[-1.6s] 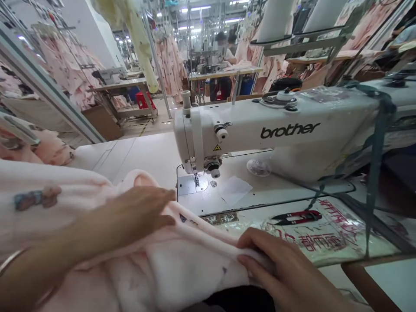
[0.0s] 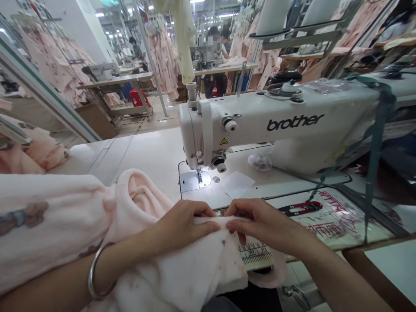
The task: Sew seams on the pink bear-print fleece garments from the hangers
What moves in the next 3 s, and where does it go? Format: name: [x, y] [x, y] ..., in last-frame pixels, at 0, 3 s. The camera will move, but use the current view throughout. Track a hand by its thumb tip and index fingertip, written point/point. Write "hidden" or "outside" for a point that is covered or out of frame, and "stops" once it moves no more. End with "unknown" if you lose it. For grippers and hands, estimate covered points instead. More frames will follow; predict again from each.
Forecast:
pink bear-print fleece garment: [150, 251] [140, 209]
left hand: [217, 224]/[216, 226] [195, 175]/[193, 177]
right hand: [226, 222]/[228, 226] [210, 194]/[198, 197]

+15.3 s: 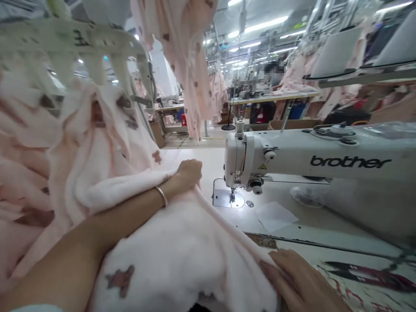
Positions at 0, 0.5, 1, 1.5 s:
pink bear-print fleece garment: [166, 247] [174, 238] [181, 244] [179, 237]
left hand: [200, 171]/[198, 171] [217, 230]/[221, 236] [233, 245]/[220, 252] [247, 258]/[246, 250]

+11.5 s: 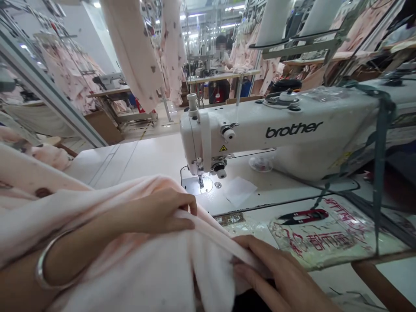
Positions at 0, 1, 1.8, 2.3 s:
pink bear-print fleece garment: [143, 251] [148, 253] [143, 262] [137, 243]
left hand: [193, 224]/[193, 218] [195, 235]/[186, 221] [234, 236]/[223, 244] [226, 243]/[219, 244]
right hand: [240, 266]/[229, 250] [235, 235]/[237, 238] [247, 238]/[246, 236] [242, 249]/[230, 229]

